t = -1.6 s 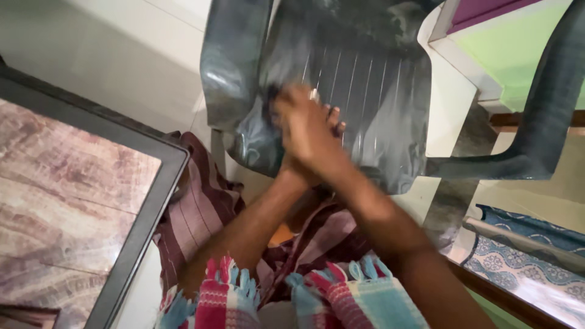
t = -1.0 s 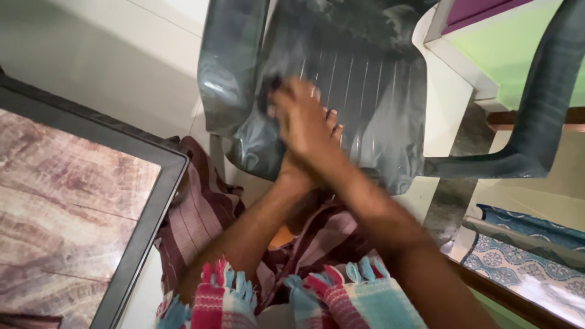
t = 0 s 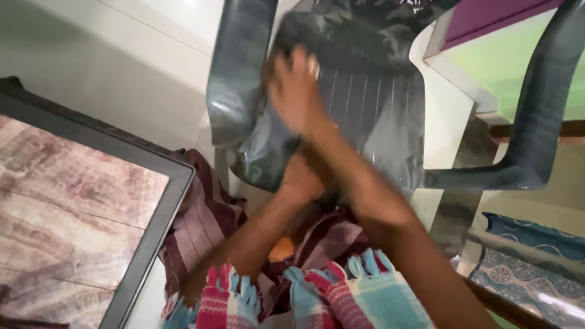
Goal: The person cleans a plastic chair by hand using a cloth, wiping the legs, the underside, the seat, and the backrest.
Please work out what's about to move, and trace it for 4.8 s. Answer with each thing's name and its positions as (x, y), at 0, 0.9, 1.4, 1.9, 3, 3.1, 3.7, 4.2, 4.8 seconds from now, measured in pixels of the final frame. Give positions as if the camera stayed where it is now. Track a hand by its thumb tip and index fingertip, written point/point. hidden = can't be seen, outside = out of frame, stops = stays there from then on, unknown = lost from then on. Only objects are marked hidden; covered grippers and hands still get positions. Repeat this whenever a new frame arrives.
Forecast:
small dark cloth: (283, 57) (298, 101) (303, 143) (316, 64) (391, 164) (349, 158) (359, 172) (407, 187) (424, 179)
left hand: (335, 166)/(336, 141) (277, 93)/(267, 73) (273, 93)/(264, 70) (272, 89)/(262, 72) (259, 83)/(255, 67) (259, 83)/(255, 68) (261, 82)/(254, 64) (272, 83)/(265, 62) (292, 90)/(272, 70)
right hand: (273, 80)/(276, 59) (294, 113)/(299, 97) (294, 150)/(301, 132) (305, 76)/(313, 68) (365, 166)/(376, 162) (322, 168)/(331, 161) (346, 178)/(350, 178) (392, 188)/(401, 186) (403, 179)/(416, 175)

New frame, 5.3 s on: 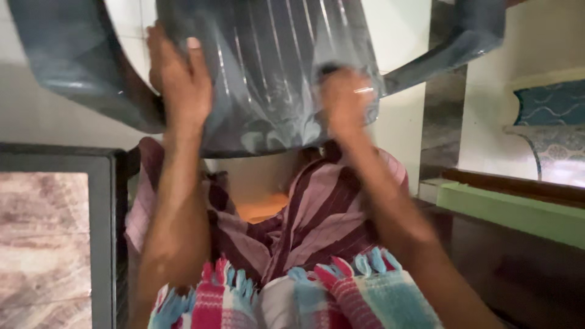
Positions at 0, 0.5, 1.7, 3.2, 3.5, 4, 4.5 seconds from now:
small dark cloth: (331, 74) (248, 82) (244, 24) outside outside outside outside
left hand: (191, 47)/(155, 26) (200, 76)/(167, 33) (201, 76)/(161, 32) (235, 85)/(225, 54) stops
right hand: (316, 94)/(323, 75) (259, 105)/(249, 83) (245, 51)/(246, 19) outside outside outside (233, 3)/outside

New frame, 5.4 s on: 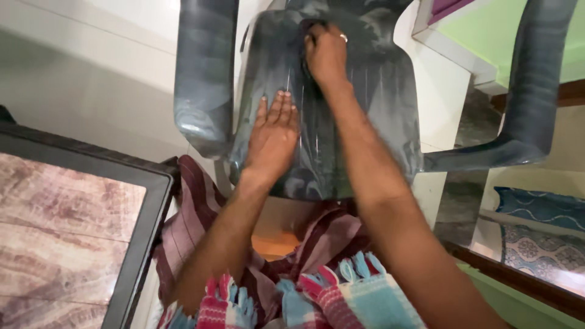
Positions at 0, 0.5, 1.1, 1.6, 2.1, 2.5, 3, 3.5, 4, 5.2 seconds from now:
small dark cloth: (315, 30) (316, 46) (312, 60) (302, 142) (305, 92) (299, 53) (289, 109) (291, 133) (295, 55) (314, 44)
left hand: (287, 129)/(290, 104) (290, 128)/(291, 96) (286, 119)/(254, 82) (264, 123)/(253, 81) (261, 125)/(255, 79) (259, 124)/(246, 74) (260, 120)/(241, 76) (257, 120)/(242, 74) (258, 89)/(240, 75) (305, 109)/(282, 86)
right hand: (307, 40)/(309, 35) (307, 58)/(310, 53) (302, 74)/(309, 65) (302, 142)/(304, 136) (301, 108)/(305, 95) (291, 68)/(294, 61) (292, 122)/(292, 114) (289, 138)/(289, 130) (288, 67)/(294, 58) (301, 68)/(308, 47)

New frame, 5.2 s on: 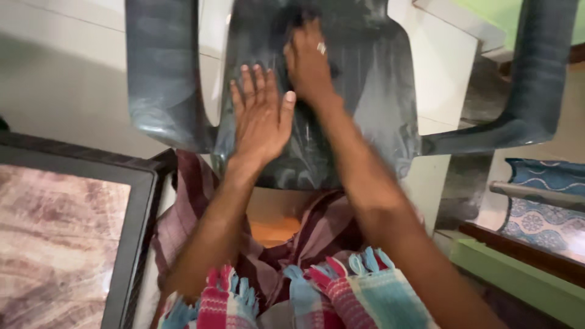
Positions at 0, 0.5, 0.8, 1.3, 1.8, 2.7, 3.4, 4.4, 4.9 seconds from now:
small dark cloth: (300, 23) (307, 37) (301, 126) (299, 64) (314, 25) (313, 81) (328, 100) (333, 43) (336, 136)
left hand: (290, 95)/(266, 71) (290, 105)/(267, 74) (277, 121)/(269, 76) (285, 114)/(272, 78) (287, 114)/(273, 79) (285, 118)/(282, 81) (296, 124)/(294, 92) stops
right hand: (288, 50)/(294, 26) (297, 57)/(311, 28) (301, 139)/(302, 115) (298, 83)/(301, 60) (302, 50)/(312, 23) (308, 96)/(318, 67) (322, 104)/(326, 94) (325, 48)/(332, 46) (325, 139)/(336, 123)

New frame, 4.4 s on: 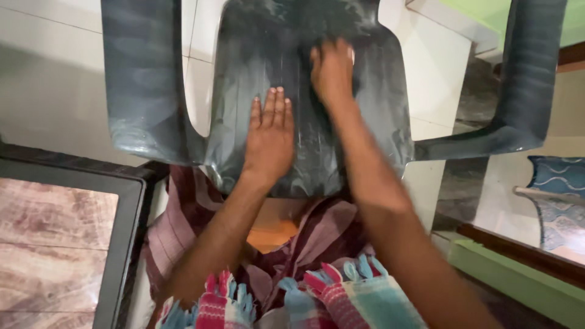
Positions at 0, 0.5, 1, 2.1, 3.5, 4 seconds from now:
small dark cloth: (323, 48) (326, 141) (337, 118) (349, 37) (357, 44) (357, 68)
left hand: (286, 129)/(284, 98) (288, 131)/(285, 98) (291, 132)/(286, 98) (302, 130)/(287, 97) (322, 150)/(288, 96) (321, 149)/(288, 94)
right hand: (315, 54)/(322, 51) (315, 145)/(326, 129) (329, 119)/(336, 108) (334, 50)/(340, 40) (345, 52)/(356, 45) (349, 76)/(357, 67)

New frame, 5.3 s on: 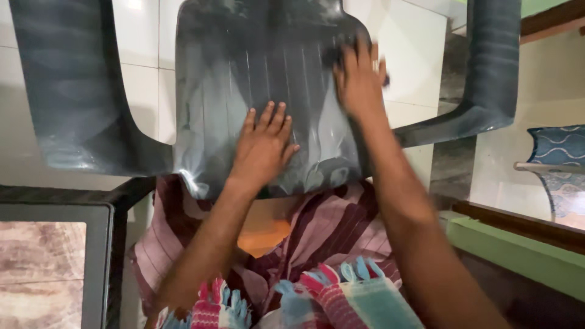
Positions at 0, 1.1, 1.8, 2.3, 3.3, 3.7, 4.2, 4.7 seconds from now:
small dark cloth: (348, 55) (319, 145) outside outside (317, 62) (310, 67) (235, 14) outside
left hand: (297, 147)/(287, 117) (297, 146)/(289, 117) (291, 150)/(266, 105) (286, 152)/(263, 109) (294, 192)/(281, 170) outside outside outside
right hand: (336, 73)/(346, 48) (323, 154)/(330, 138) (329, 9)/(354, 2) outside (303, 81)/(314, 65) (298, 88)/(309, 71) (220, 22)/(241, 7) outside

